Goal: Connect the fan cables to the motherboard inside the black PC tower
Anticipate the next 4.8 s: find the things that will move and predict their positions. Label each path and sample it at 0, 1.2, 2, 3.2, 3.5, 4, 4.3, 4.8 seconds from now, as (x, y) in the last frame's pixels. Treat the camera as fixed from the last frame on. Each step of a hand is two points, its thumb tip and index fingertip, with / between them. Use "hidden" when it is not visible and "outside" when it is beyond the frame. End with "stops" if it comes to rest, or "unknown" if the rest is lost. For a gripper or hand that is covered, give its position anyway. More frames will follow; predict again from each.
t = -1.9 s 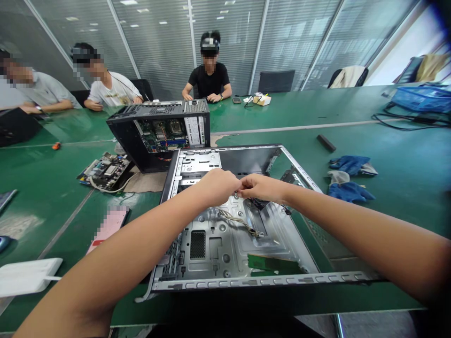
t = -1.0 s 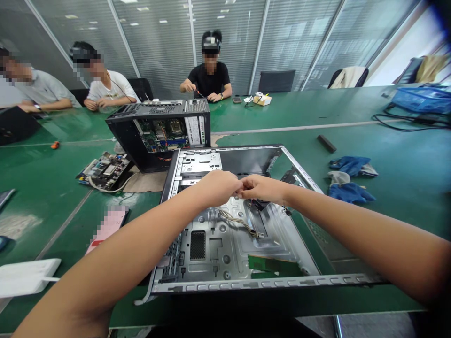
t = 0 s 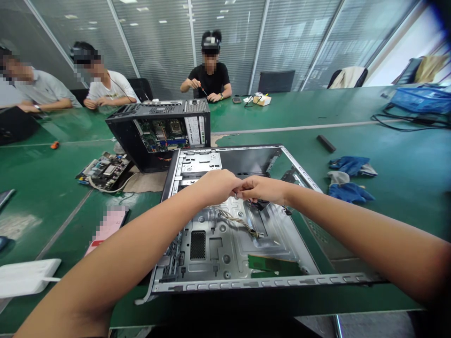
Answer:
left hand: (231, 192)/(235, 194) (224, 194)/(232, 198) (230, 189)/(230, 192) (230, 189)/(229, 191) (230, 186)/(228, 189) stops

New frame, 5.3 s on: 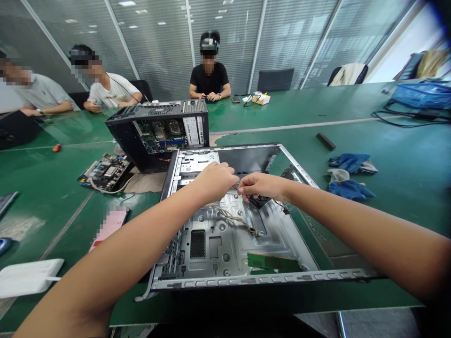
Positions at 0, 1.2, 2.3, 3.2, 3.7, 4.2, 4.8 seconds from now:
left hand: (231, 185)/(228, 187) (229, 188)/(229, 192) (228, 187)/(228, 191) (234, 187)/(231, 189) (233, 186)/(228, 189) (229, 190)/(227, 191) (230, 195)/(229, 192)

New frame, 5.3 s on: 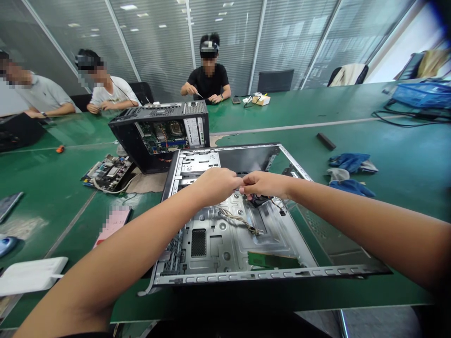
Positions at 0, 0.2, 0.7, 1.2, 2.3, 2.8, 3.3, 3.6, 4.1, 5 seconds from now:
right hand: (239, 195)/(245, 196) (241, 197)/(245, 197) (241, 198)/(243, 199) (242, 195)/(247, 196) (244, 193)/(250, 195) (243, 194)/(248, 197) (244, 197)/(244, 199) (247, 199)/(248, 205) (247, 197)/(251, 202) (244, 197)/(248, 200)

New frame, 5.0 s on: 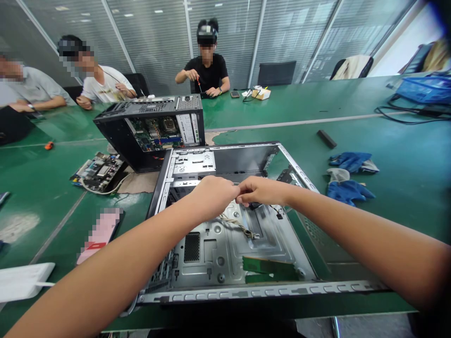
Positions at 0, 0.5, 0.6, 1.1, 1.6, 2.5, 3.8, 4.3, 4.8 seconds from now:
right hand: (239, 202)/(243, 206) (239, 201)/(240, 204) (239, 201)/(242, 203) (240, 202)/(241, 204) (240, 203)/(241, 208) (239, 205)/(237, 207) (238, 202)/(237, 204) (236, 203)/(238, 205) (234, 202)/(233, 205)

